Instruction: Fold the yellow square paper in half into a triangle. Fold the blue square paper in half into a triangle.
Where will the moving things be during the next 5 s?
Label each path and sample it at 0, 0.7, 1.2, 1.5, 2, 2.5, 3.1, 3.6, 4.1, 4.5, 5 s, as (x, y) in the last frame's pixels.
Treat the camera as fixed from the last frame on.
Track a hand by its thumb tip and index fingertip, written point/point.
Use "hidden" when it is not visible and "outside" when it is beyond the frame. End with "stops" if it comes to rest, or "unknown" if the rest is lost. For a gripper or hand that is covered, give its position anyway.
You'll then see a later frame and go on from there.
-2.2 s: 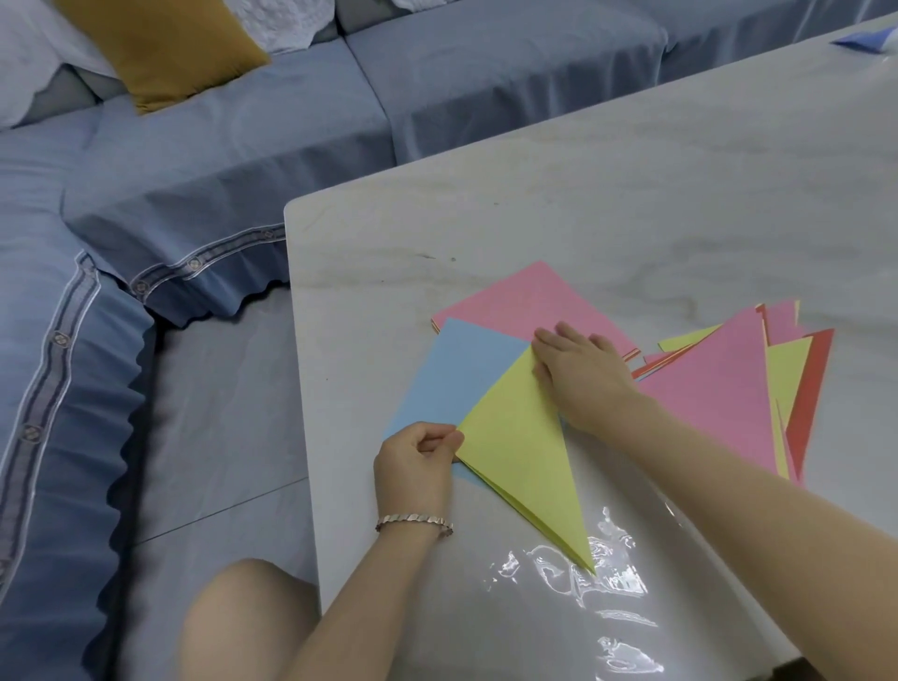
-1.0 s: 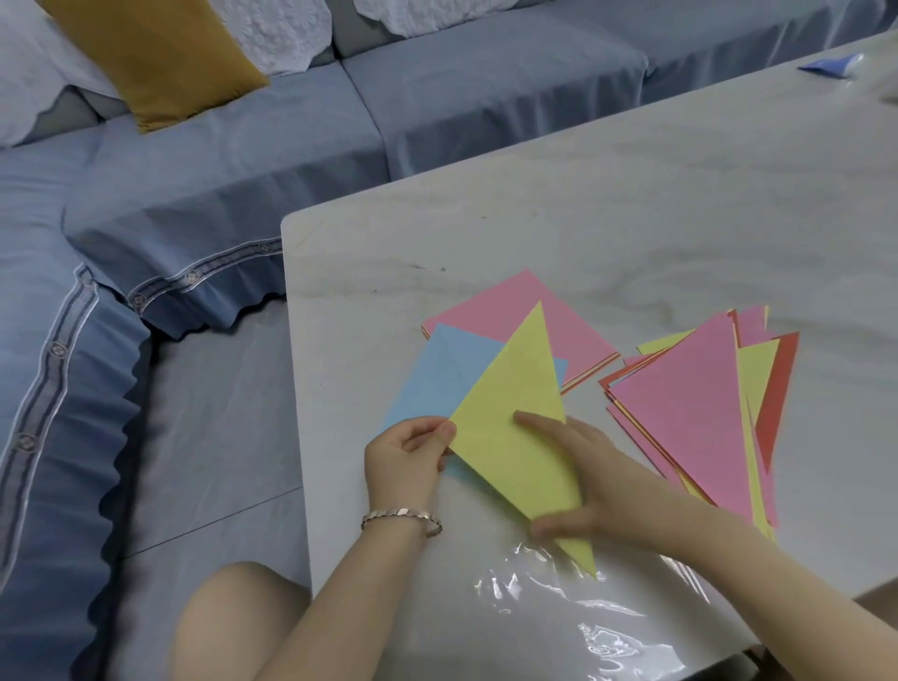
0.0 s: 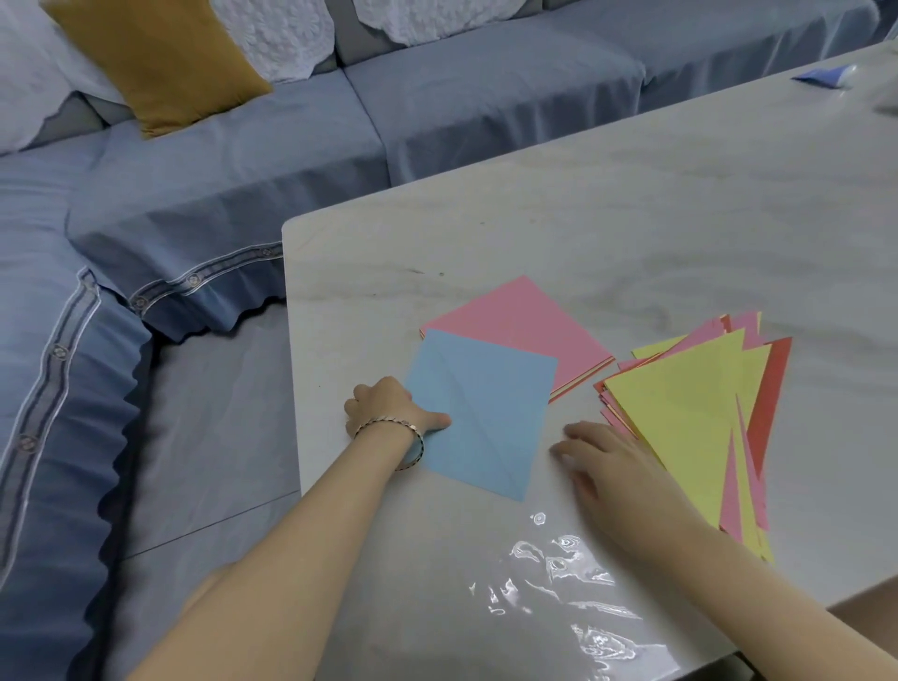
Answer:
blue square paper: (480, 411) (474, 403) (490, 442) (487, 429) (509, 436) (513, 444) (517, 457) (523, 472) (515, 396) (508, 437) (508, 444)
left hand: (447, 417)/(404, 396) (431, 403)/(426, 402) (434, 426)/(434, 422) (435, 416)/(439, 415) (485, 383)/(483, 385) (507, 404)/(507, 383) (502, 397)/(510, 375) (511, 419)/(514, 401) (462, 413)/(459, 411) (452, 429)/(455, 428) (452, 430)/(454, 430)
right hand: (583, 501)/(559, 470) (564, 477)/(522, 424) (510, 487)/(511, 503) (527, 456)/(534, 470) (519, 402)/(522, 410) (519, 401)/(526, 389) (524, 401)/(525, 390) (521, 424)/(516, 422) (491, 437)/(473, 414) (543, 463)/(542, 478) (528, 381)/(518, 354)

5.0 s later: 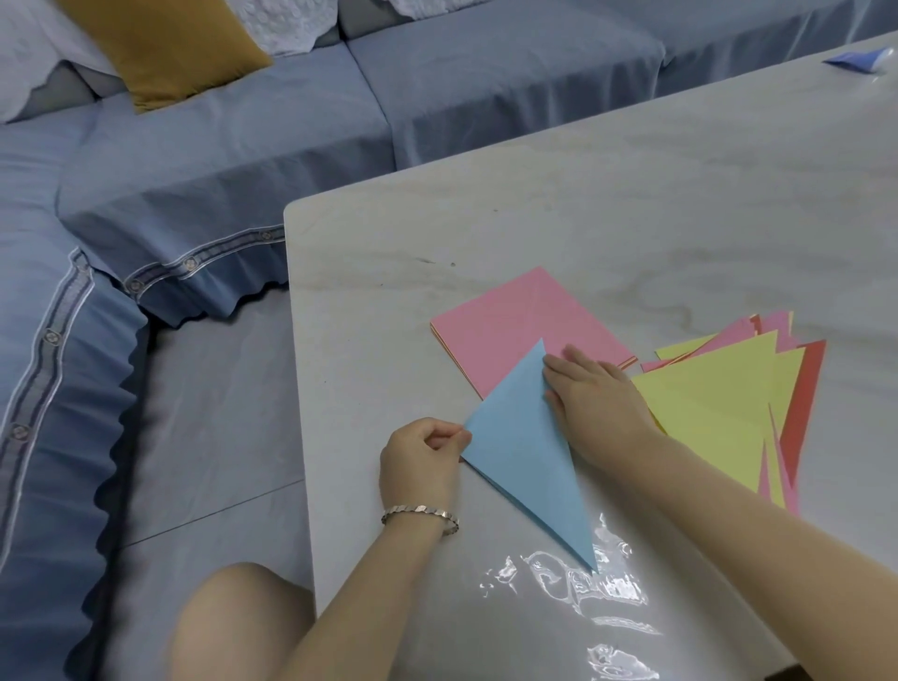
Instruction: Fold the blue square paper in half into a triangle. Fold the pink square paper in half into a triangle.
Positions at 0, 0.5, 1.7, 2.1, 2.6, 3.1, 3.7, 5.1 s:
blue square paper: (526, 449) (525, 457) (703, 420) (757, 400) (751, 414) stops
pink square paper: (522, 323) (522, 323) (522, 323) (561, 349) (552, 368) (555, 365) (532, 439) hidden
left hand: (466, 432)/(469, 433) (465, 433)/(467, 434) (527, 404)/(527, 392) (522, 411)/(509, 370) (484, 417)/(473, 384) (487, 377)/(485, 383) (444, 427)/(425, 408) (529, 414)/(545, 391)
right hand: (547, 382)/(536, 352) (539, 400)/(536, 334) (625, 423)/(626, 384) (666, 430)/(674, 388) (514, 463)/(519, 396) (516, 462)/(518, 399) (545, 484)/(533, 497) (553, 422)/(563, 402)

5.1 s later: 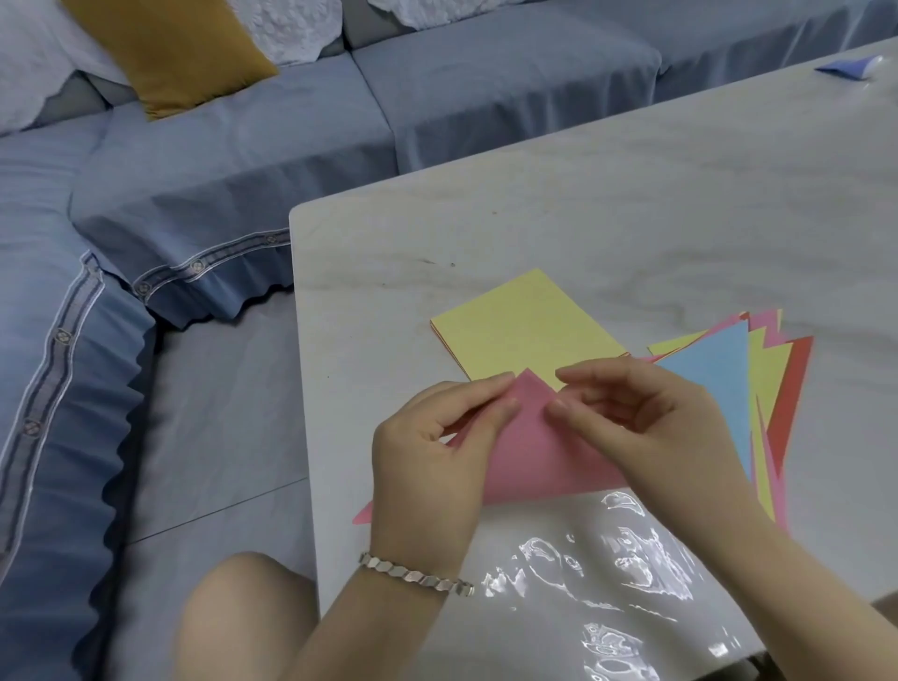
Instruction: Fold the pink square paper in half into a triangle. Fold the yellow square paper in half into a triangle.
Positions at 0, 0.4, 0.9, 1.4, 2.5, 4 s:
pink square paper: (533, 449) (538, 466) (542, 499) (514, 411) (515, 429) (710, 396)
left hand: (519, 398)/(533, 373) (525, 405)/(535, 381) (531, 430)/(540, 397) (465, 416)/(464, 415) (462, 420)/(461, 419) (485, 382)/(458, 362)
right hand: (542, 405)/(550, 384) (538, 412)/(540, 403) (530, 432)/(524, 437) (512, 497)/(506, 477) (539, 420)/(526, 337) (597, 414)/(570, 373)

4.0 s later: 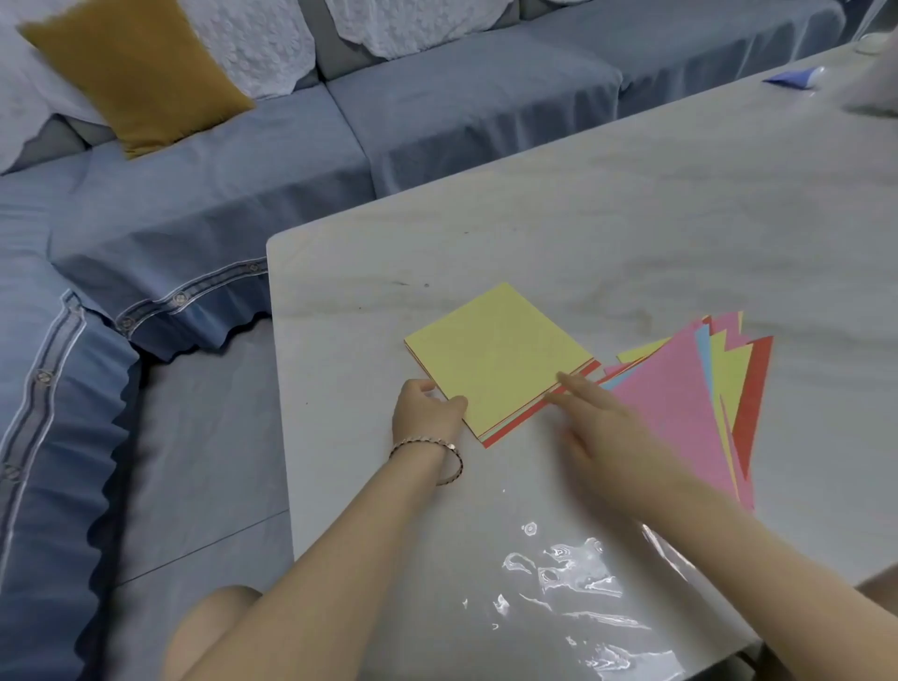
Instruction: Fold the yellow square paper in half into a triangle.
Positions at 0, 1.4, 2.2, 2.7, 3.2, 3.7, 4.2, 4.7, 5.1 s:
yellow square paper: (500, 358) (444, 463) (454, 466) (454, 471) (464, 490) (479, 503) (472, 419) (481, 444) (484, 448)
left hand: (460, 399)/(434, 381) (410, 412)/(379, 397) (455, 412)/(459, 397) (475, 420)/(482, 404) (476, 426)/(482, 416) (486, 437)/(489, 414) (434, 426)/(436, 428) (428, 447)/(434, 447) (427, 449)/(433, 450)
right hand: (568, 424)/(541, 386) (498, 506)/(497, 525) (503, 427)/(505, 439) (499, 426)/(500, 403) (502, 435)/(496, 424) (508, 441)/(499, 436) (490, 426)/(477, 405) (527, 463)/(534, 454) (495, 363)/(487, 353)

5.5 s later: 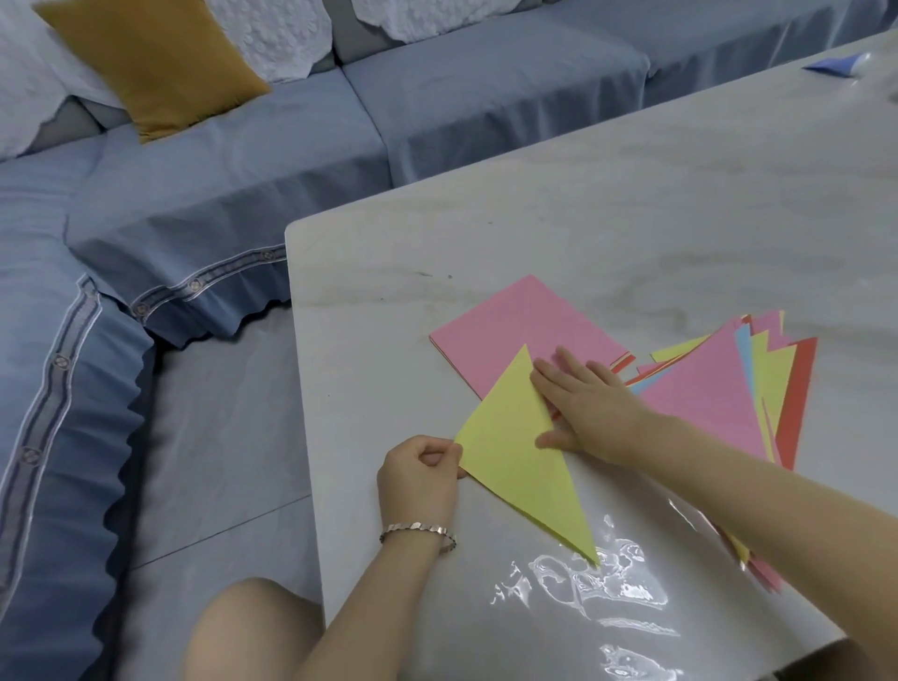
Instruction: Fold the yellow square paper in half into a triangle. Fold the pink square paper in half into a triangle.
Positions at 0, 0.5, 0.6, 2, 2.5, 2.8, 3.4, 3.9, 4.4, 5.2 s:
yellow square paper: (519, 449) (521, 451) (528, 455) (704, 409) stops
pink square paper: (519, 326) (519, 326) (519, 326) (536, 375) (518, 422) (512, 458) (516, 460) (531, 455) (546, 488) (573, 526)
left hand: (454, 444)/(461, 446) (454, 445)/(459, 447) (456, 448)/(461, 447) (499, 427)/(510, 428) (516, 478)/(514, 473) (458, 435)/(432, 415) (464, 413)/(453, 406) (473, 428)/(479, 433) (527, 429)/(534, 391) (532, 442)/(543, 417)
right hand: (528, 436)/(526, 363) (583, 579)/(549, 438) (557, 554)/(535, 435) (546, 443)/(536, 448) (533, 496)/(512, 474) (546, 521)/(549, 531) (551, 547)/(550, 550) (552, 428)/(554, 436) (553, 433)/(552, 443) (561, 441)/(558, 425)

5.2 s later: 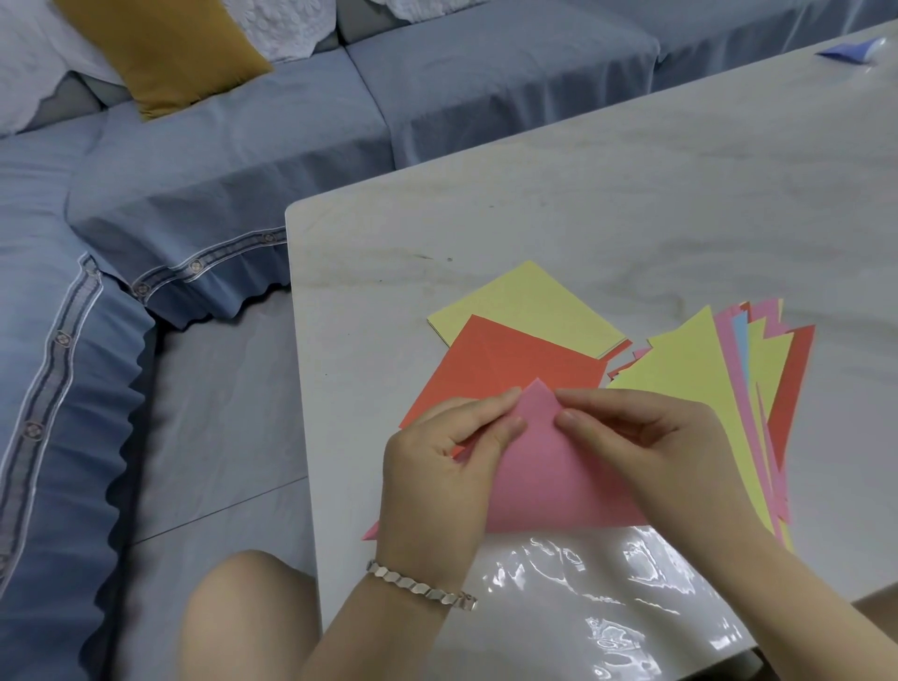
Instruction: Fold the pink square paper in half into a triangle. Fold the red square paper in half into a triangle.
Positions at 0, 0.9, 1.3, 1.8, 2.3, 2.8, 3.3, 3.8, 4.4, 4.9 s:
pink square paper: hidden hidden hidden (499, 400) (500, 411) (493, 421) (498, 416) (526, 405) (718, 365) (790, 379)
red square paper: (500, 365) (500, 365) (500, 365) (500, 365) (500, 365) (500, 365) (500, 365) (500, 365) (519, 393) (526, 388)
left hand: (523, 417)/(534, 392) (523, 425)/(534, 411) (534, 438)/(547, 420) (437, 428)/(443, 430) (440, 435)/(448, 435) (438, 433)/(445, 434) (438, 432)/(446, 435) (442, 430)/(448, 430) (468, 413)/(413, 367) (445, 402)/(443, 418)
right hand: (551, 417)/(548, 400) (548, 427)/(543, 416) (539, 446)/(529, 447) (486, 467)/(482, 472) (529, 454)/(542, 439) (513, 339)/(504, 329) (538, 482)/(533, 376) (531, 459)/(539, 389) (658, 429)/(645, 390) (531, 477)/(514, 400)

